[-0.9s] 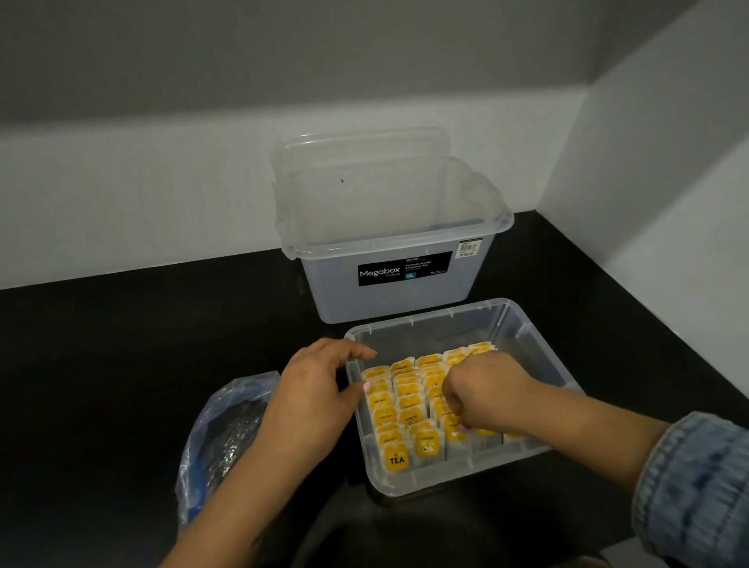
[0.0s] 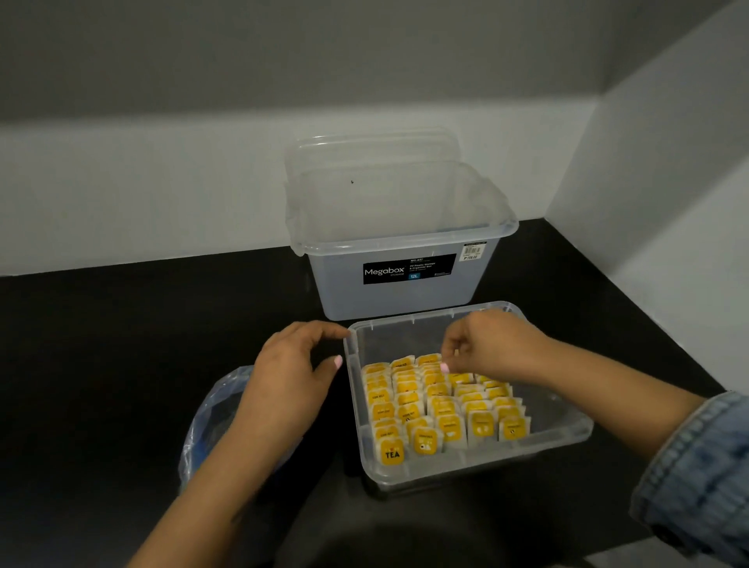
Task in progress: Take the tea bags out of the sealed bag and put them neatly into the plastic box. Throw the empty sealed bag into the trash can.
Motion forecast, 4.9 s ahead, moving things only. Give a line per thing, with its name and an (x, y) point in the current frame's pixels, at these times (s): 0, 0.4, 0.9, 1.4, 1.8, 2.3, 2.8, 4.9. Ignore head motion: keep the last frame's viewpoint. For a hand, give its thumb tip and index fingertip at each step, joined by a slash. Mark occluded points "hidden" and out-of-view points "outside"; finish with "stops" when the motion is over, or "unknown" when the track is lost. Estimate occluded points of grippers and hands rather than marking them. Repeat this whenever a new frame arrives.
clear zip bag with blue seal: (218, 422) (218, 422) (226, 455) (178, 460) (135, 424) (98, 535) outside outside
left hand: (342, 356)/(352, 328) (249, 362)/(244, 309) (214, 425)/(201, 369) (220, 415)/(232, 416) (140, 400)/(175, 370) (70, 553)/(179, 431) (280, 491)/(319, 485) outside
right hand: (437, 364)/(438, 360) (364, 359)/(363, 346) (253, 461)/(299, 418) (201, 421)/(181, 414) (189, 418)/(244, 360) (180, 525)/(187, 410) (308, 567)/(317, 469) outside

